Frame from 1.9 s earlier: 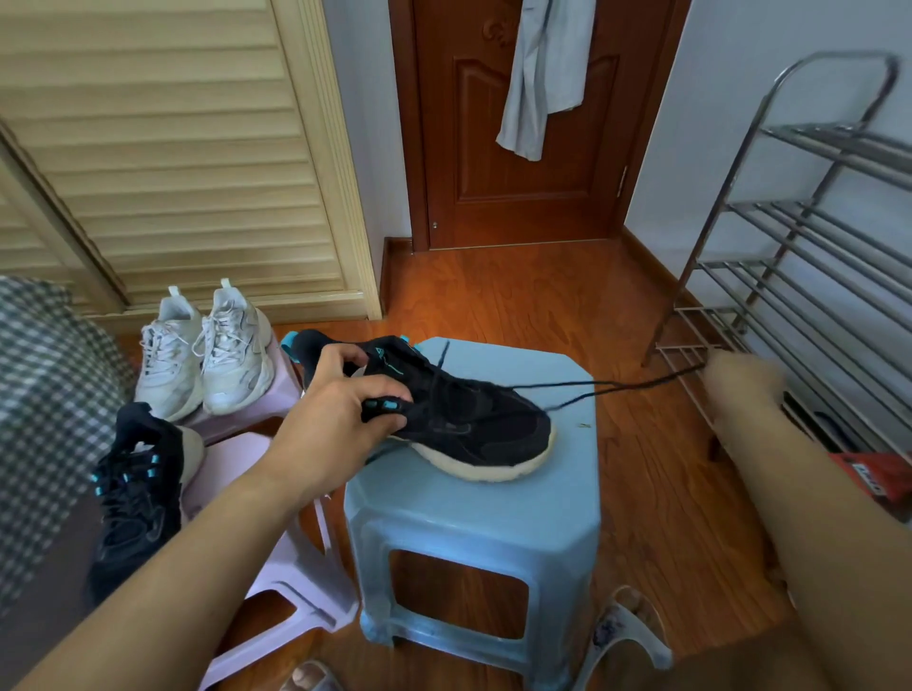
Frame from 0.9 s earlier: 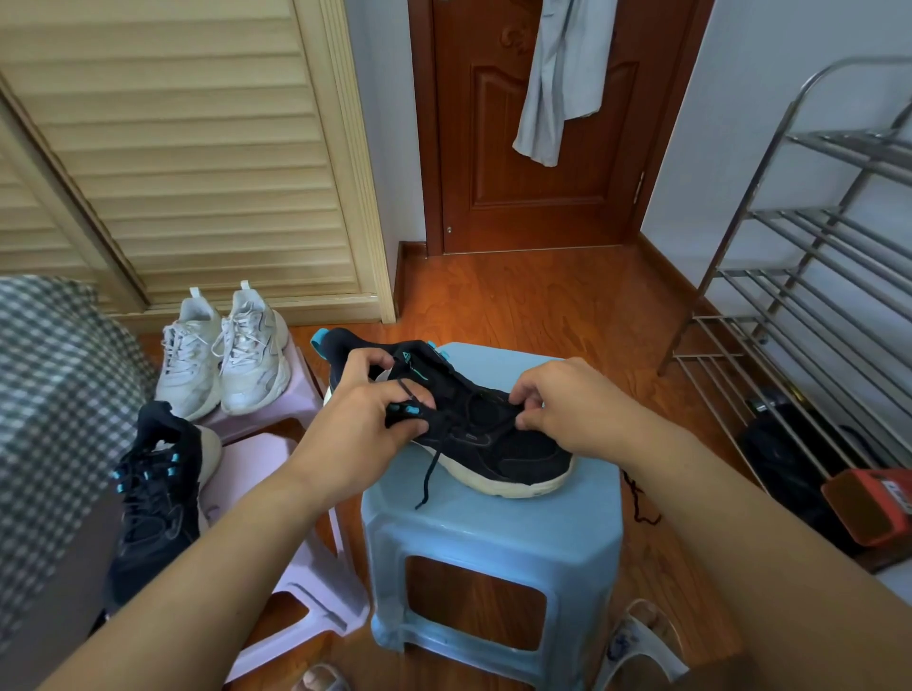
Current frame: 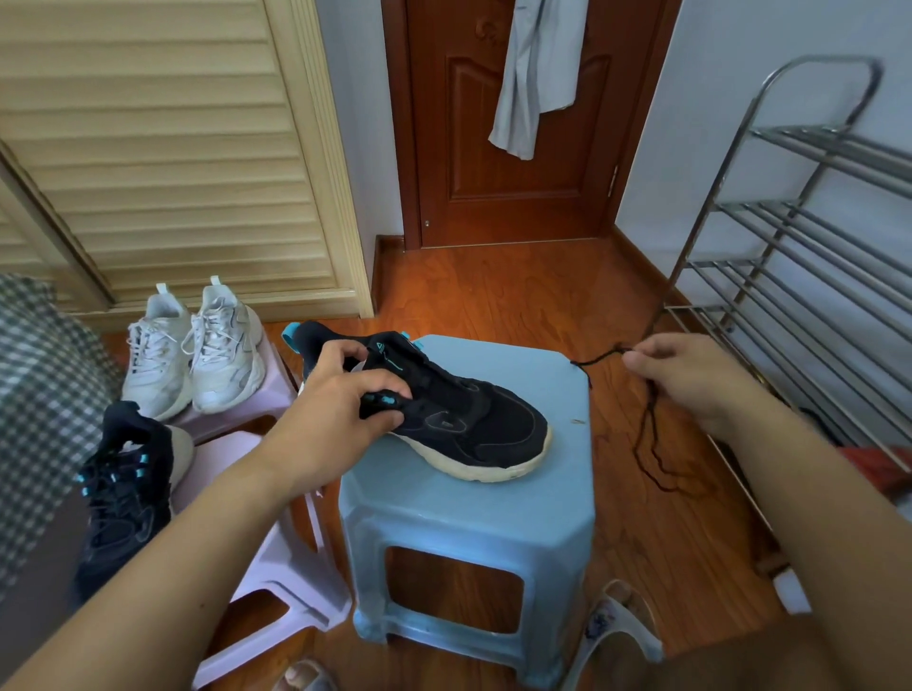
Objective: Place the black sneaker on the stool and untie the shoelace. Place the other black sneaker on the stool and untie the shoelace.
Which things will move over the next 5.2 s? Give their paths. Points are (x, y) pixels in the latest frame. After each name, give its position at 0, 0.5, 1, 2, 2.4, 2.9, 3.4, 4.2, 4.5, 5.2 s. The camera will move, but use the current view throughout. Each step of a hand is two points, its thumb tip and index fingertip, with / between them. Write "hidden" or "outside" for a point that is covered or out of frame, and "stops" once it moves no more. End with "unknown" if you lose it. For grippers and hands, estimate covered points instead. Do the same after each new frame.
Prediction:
black sneaker with teal accents: (430, 405) (419, 412) (419, 412) (419, 412) (419, 412) (419, 412) (325, 409) (186, 524) (180, 495) (180, 495)
black sneaker with teal accents: (128, 494) (128, 494) (128, 494) (128, 494) (128, 494) (128, 494) (83, 512) outside (131, 349) (494, 387)
black shoelace: (650, 399) (666, 193) (441, 230) outside hidden hidden hidden hidden hidden hidden
left hand: (402, 421)/(415, 400) (703, 247)/(653, 193) (326, 216)/(345, 243) (732, 432)/(767, 438) (713, 473)/(740, 471) (338, 464)/(366, 459) (124, 581)/(79, 552) outside (181, 454)/(128, 381) (547, 476)/(544, 412)
right hand: (622, 357)/(622, 368) outside (598, 284)/(602, 291) outside outside (453, 397)/(455, 344) (293, 385)/(313, 354) (109, 462)/(127, 446) (376, 409)/(357, 402) (696, 495)/(701, 487)

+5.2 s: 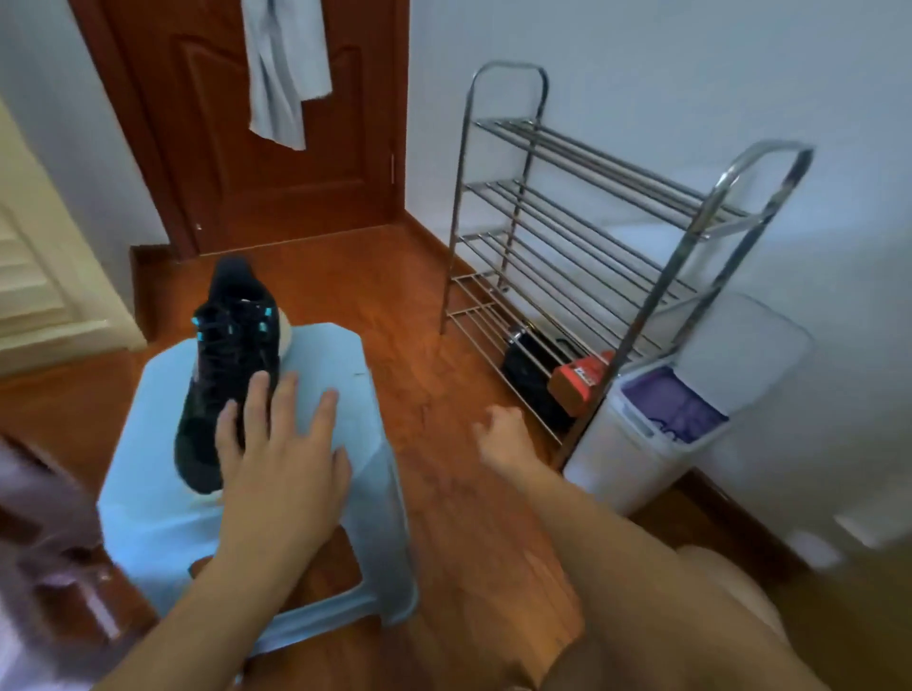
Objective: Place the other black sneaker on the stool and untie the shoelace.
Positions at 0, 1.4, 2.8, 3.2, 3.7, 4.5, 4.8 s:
black sneaker with teal accents: (231, 368) (231, 368) (244, 472) (241, 467) (231, 472) (234, 487) (236, 487)
black shoelace: (225, 349) (225, 349) (248, 371) (242, 347) (231, 352) (219, 345) (243, 332)
light blue plastic stool: (256, 470) (295, 474) (316, 518) stops
left hand: (334, 452)/(321, 395) (159, 466)/(126, 463) (272, 376)/(255, 340) (261, 349)/(271, 339) (253, 337)/(244, 378) (240, 351)/(229, 377) (263, 362)/(255, 345)
right hand: (479, 427)/(485, 420) (435, 442)/(454, 430) (282, 334)/(270, 376) (289, 352)/(286, 370) (256, 391)/(236, 353) (246, 360)/(243, 358) (266, 346)/(257, 356)

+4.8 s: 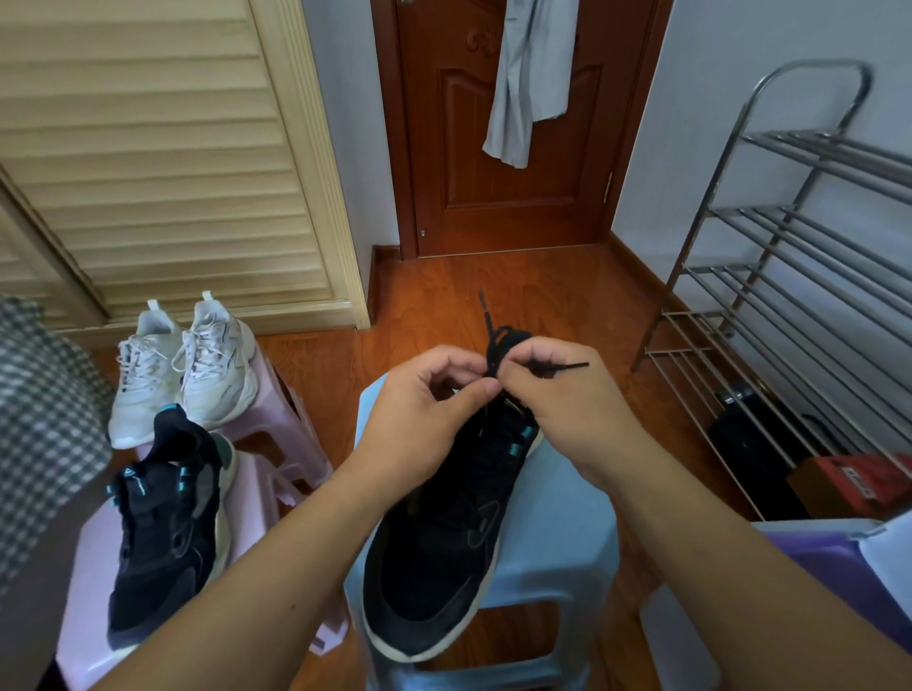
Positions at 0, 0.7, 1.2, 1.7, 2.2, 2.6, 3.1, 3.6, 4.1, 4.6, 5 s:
black sneaker with teal accents: (449, 506) (450, 500) (464, 500) (464, 500) (477, 475) (452, 453) (449, 451) (446, 457) (448, 462) (444, 436) (403, 353)
black shoelace: (499, 359) (491, 389) (492, 411) (471, 422) (469, 417) (457, 402) (473, 408) (434, 403) (457, 404) (479, 386) (460, 409)
left hand: (495, 386)/(492, 367) (487, 372)/(480, 365) (485, 374)/(498, 352) (294, 314)/(293, 299) (529, 515)/(453, 417) (475, 496)/(443, 397) (471, 473)/(420, 400) (473, 478)/(427, 433) (485, 492)/(419, 398) (468, 463)/(401, 392) (388, 433)/(351, 340)
right hand: (501, 370)/(493, 379) (501, 396)/(490, 389) (692, 297)/(664, 296) (594, 364)/(585, 377) (497, 399)/(499, 395) (474, 383)/(479, 402) (498, 396)/(491, 399) (435, 412)/(449, 428) (471, 404)/(467, 416) (502, 393)/(530, 410) (465, 463)/(454, 452)

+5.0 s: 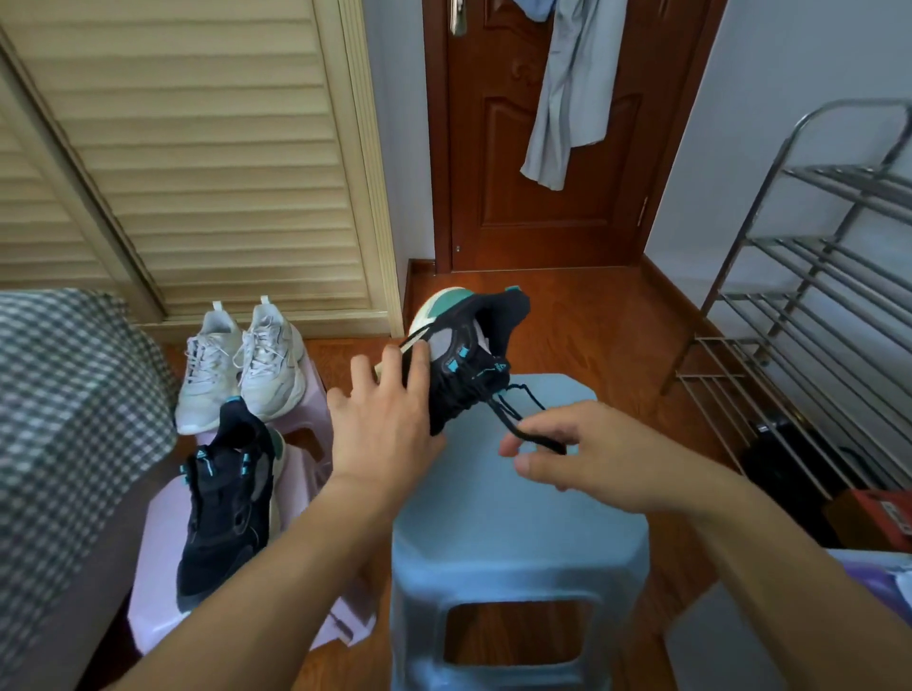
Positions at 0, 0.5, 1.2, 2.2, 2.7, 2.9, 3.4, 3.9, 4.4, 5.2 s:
black sneaker with teal accents: (453, 363) (421, 354) (333, 333) (546, 456) (528, 477) (523, 484) (513, 457) (416, 407) (493, 459) (511, 460)
black shoelace: (510, 416) (499, 435) (472, 434) (552, 407) (547, 436) (520, 429) (525, 433) (504, 423) (526, 475) (520, 455)
left hand: (437, 436)/(409, 349) (409, 418)/(373, 342) (332, 400)/(287, 340) (456, 433)/(474, 375) (450, 424)/(466, 403) (454, 420)/(472, 396) (460, 426)/(458, 394) (378, 395)/(364, 387) (455, 463)/(446, 434) (449, 464)/(448, 434)
right hand: (515, 463)/(504, 453) (537, 519)/(487, 474) (529, 493)/(563, 507) (562, 401)/(551, 399) (594, 377)/(570, 358) (507, 434)/(504, 426) (556, 477)/(562, 464) (702, 450)/(661, 428) (534, 440)/(525, 446) (590, 438)/(599, 445)

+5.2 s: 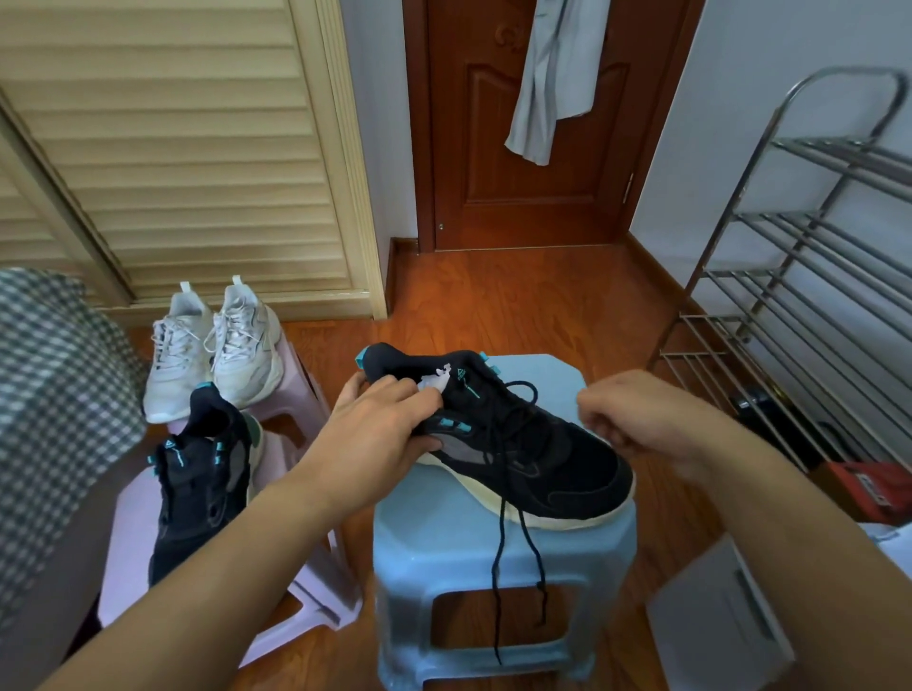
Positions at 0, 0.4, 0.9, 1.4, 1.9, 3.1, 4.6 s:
black sneaker with teal accents: (499, 439) (502, 441) (503, 444) (498, 446) (471, 435) (460, 404) (456, 385)
black shoelace: (509, 435) (515, 417) (525, 407) (527, 412) (505, 482) (492, 469) (522, 421)
left hand: (434, 445)/(433, 415) (436, 445)/(435, 417) (433, 447)/(429, 423) (433, 448)/(429, 424) (443, 441)/(436, 416) (417, 432)/(410, 401) (381, 395)/(393, 381)
right hand: (581, 415)/(591, 422) (548, 366)/(535, 370) (641, 351)/(634, 364) (622, 349)/(620, 365) (481, 447)/(484, 415) (465, 494)/(459, 448) (558, 375)/(544, 368)

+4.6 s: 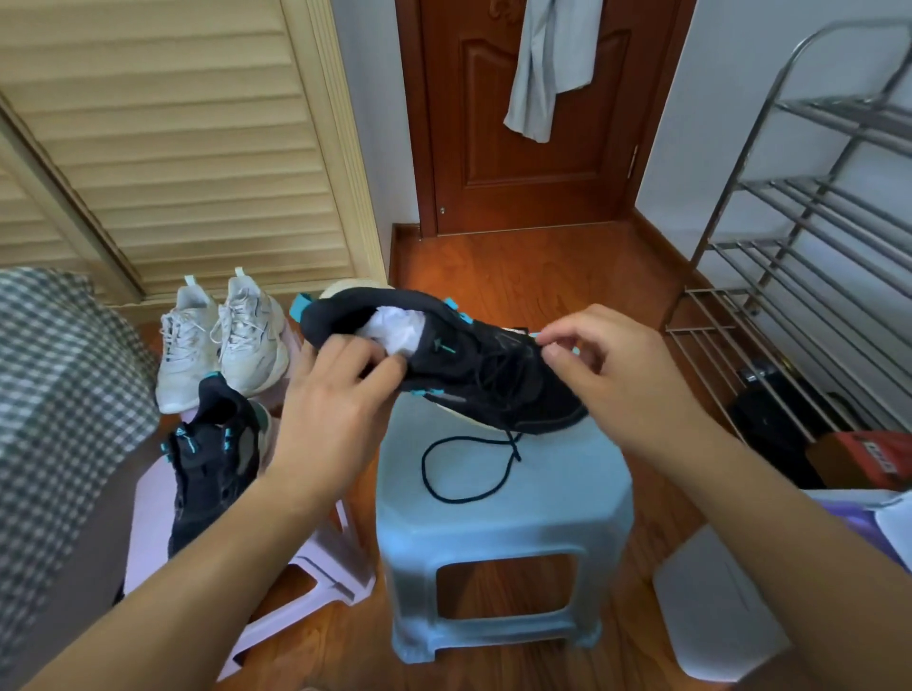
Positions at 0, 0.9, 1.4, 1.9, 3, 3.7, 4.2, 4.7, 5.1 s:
black sneaker with teal accents: (449, 363) (460, 339) (441, 347) (464, 364) (481, 421) (485, 358) (476, 353) (351, 331) (297, 324)
black shoelace: (506, 392) (515, 402) (496, 390) (496, 390) (569, 402) (540, 373) (527, 363) (492, 333) (532, 412)
left hand: (376, 375)/(387, 361) (380, 359)/(402, 351) (364, 363)/(373, 355) (401, 369)/(394, 368) (410, 419)/(405, 404) (417, 383)/(422, 378) (399, 392)/(418, 374) (310, 349)/(288, 335) (264, 349)/(245, 346)
right hand: (547, 349)/(533, 342) (527, 339)/(529, 344) (591, 325)/(574, 331) (620, 333)/(609, 341) (695, 348)/(696, 361) (532, 354)/(528, 354) (521, 353)/(527, 356) (583, 348)/(597, 366) (586, 474)/(569, 504)

